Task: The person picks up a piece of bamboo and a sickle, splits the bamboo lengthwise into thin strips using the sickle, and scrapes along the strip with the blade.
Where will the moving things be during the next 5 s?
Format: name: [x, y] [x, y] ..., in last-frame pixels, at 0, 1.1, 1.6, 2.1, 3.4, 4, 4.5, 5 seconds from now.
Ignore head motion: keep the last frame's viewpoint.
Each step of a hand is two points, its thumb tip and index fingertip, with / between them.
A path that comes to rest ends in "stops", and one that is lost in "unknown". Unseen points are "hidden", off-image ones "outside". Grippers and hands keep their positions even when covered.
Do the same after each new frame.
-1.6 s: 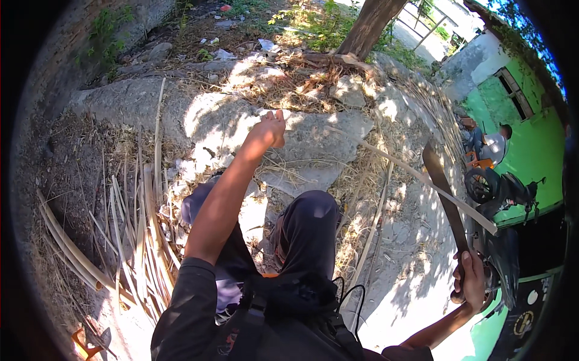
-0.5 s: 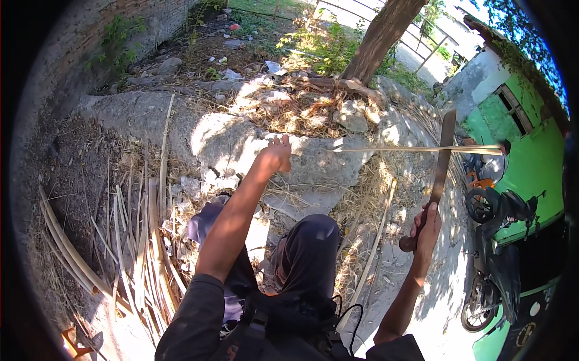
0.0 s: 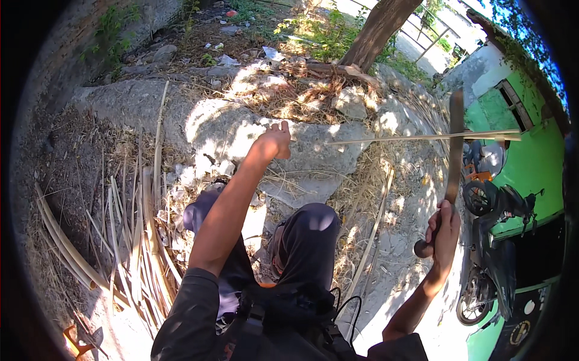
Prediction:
machete with wooden handle: [454, 173] [494, 162] [477, 145] [446, 128] [434, 129] [421, 128] [401, 137] [408, 126]
long thin bamboo strip: [430, 137] [434, 125] [438, 111] [412, 101] [413, 99] [397, 104] [387, 111] [400, 93]
left hand: [283, 153]/[279, 121] [276, 146]/[273, 123] [270, 147]/[265, 122] [275, 145]/[264, 121] [266, 147]/[260, 120] [269, 139]/[262, 116] [272, 139]/[266, 116] [273, 143]/[266, 117]
right hand: [457, 204]/[445, 209] [485, 191]/[472, 198] [477, 166]/[464, 173] [450, 145]/[441, 155] [436, 143]/[427, 154] [425, 139]/[416, 151] [400, 140]/[395, 152] [418, 137]/[410, 148]

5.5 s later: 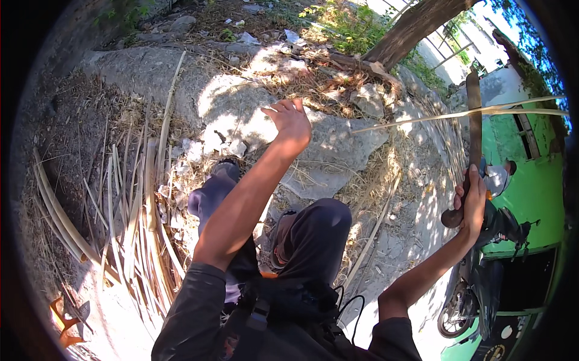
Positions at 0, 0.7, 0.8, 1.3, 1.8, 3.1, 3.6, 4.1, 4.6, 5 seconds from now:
machete with wooden handle: [476, 149] [421, 152] [415, 151] [413, 162] [405, 168] [443, 154] [461, 148] [411, 168] [392, 160] [452, 147]
long thin bamboo strip: [461, 114] [416, 127] [413, 125] [421, 134] [420, 137] [429, 125] [435, 118] [428, 137] [419, 132] [446, 118]
right hand: [469, 163]/[458, 173] [428, 164]/[422, 176] [414, 164]/[409, 174] [411, 184]/[401, 187] [410, 187]/[403, 194] [435, 179]/[427, 188] [455, 172]/[444, 177] [410, 182]/[403, 191] [389, 172]/[384, 180] [447, 164]/[438, 174]

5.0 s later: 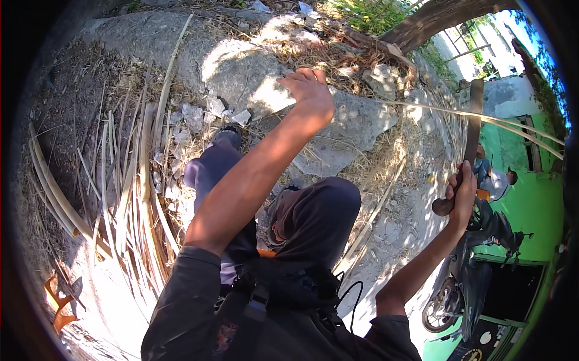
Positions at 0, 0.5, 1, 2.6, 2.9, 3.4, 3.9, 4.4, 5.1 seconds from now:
machete with wooden handle: [472, 144] [404, 131] [461, 127] [432, 161] [386, 178] [390, 174] [408, 165] [373, 163] [364, 172]
long thin bamboo strip: [470, 115] [436, 109] [468, 97] [465, 136] [455, 167] [443, 142] [457, 140] [430, 122] [435, 155]
right hand: [465, 161]/[455, 169] [400, 139]/[393, 148] [456, 137]/[446, 143] [422, 178]/[414, 184] [380, 192]/[377, 198] [391, 187]/[387, 195] [401, 184]/[395, 189] [370, 176]/[366, 184] [362, 181]/[358, 189]

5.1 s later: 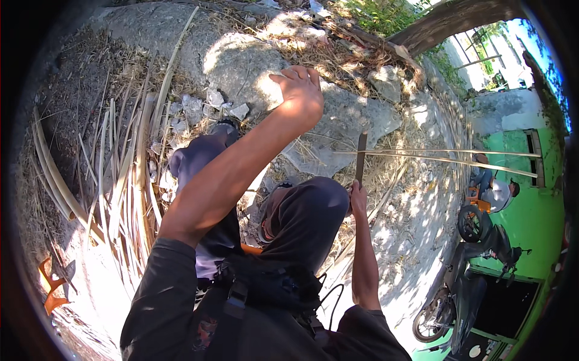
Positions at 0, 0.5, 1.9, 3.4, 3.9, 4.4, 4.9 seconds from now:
machete with wooden handle: [359, 170] [400, 159] [345, 176] [345, 187] [347, 233] [339, 236] [334, 234]
long thin bamboo strip: [434, 156] [467, 154] [376, 239] [450, 80] [344, 121] [342, 131] [305, 56]
left hand: [299, 97]/[302, 67] [299, 98]/[301, 74] [395, 303]/[402, 297] [435, 95]/[440, 82] [311, 24]/[318, 8] [294, 18]/[297, 6] outside
right hand: [356, 179]/[352, 187] [393, 177]/[388, 184] [344, 191]/[343, 196] [344, 199]/[342, 207] [332, 254]/[338, 254] [312, 253]/[321, 251] [291, 247]/[300, 245]

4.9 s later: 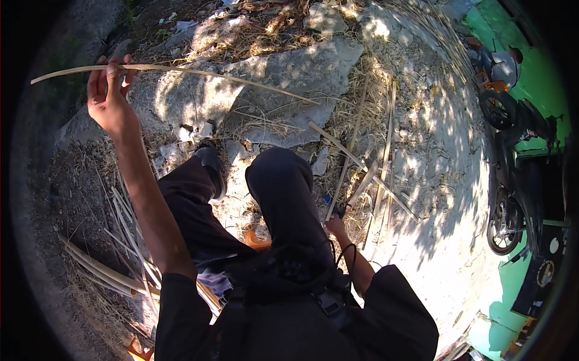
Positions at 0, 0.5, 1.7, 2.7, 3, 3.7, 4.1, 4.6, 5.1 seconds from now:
machete with wooden handle: [360, 190] [363, 191] [352, 192] [426, 156] [418, 92] [246, 122] [293, 41] [276, 58] [268, 59]
long thin bamboo strip: [181, 69] [195, 70] [147, 81] [126, 170] [142, 178] [152, 171] [175, 126] [181, 153] [182, 102]
left hand: [114, 66]/[108, 59] [113, 67]/[110, 56] [86, 85]/[121, 87] [89, 192]/[126, 182] [118, 186]/[153, 181] [124, 176]/[164, 175] [113, 142]/[174, 149] [122, 184]/[184, 166] [186, 155]/[155, 116]
right hand: [325, 221]/[333, 215] [336, 217]/[345, 212] [331, 205]/[338, 210] [417, 179]/[410, 189] [423, 133]/[408, 149] [266, 175]/[278, 171] [278, 121]/[286, 114] [268, 126]/[279, 115] [260, 115]/[273, 111]

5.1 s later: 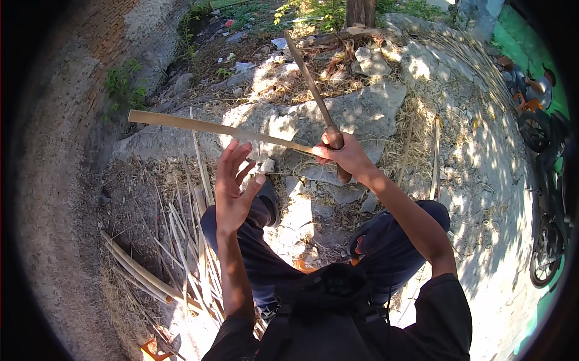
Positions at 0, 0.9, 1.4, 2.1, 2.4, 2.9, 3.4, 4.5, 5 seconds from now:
machete with wooden handle: [321, 106] [425, 86] [438, 105] [413, 127] [392, 114] [315, 123] [301, 115] [318, 115] [292, 163]
long thin bamboo strip: [253, 136] [405, 101] [382, 123] [284, 151] [261, 184] [261, 200] [277, 199] [270, 212] [261, 227]
left hand: [259, 175]/[235, 143] [330, 189]/[321, 156] [316, 185]/[309, 165] [251, 175]/[245, 183] [240, 200]/[230, 209] [263, 206]/[250, 218] [278, 213]/[262, 213] [175, 309]/[240, 270] [196, 318]/[240, 286]
right hand: [317, 151]/[327, 148] [415, 91]/[409, 92] [443, 94]/[434, 89] [400, 118]/[398, 115] [369, 132]/[376, 135] [308, 177]/[320, 168] [301, 176]/[309, 166] [309, 172]/[319, 165] [327, 206]/[335, 207]

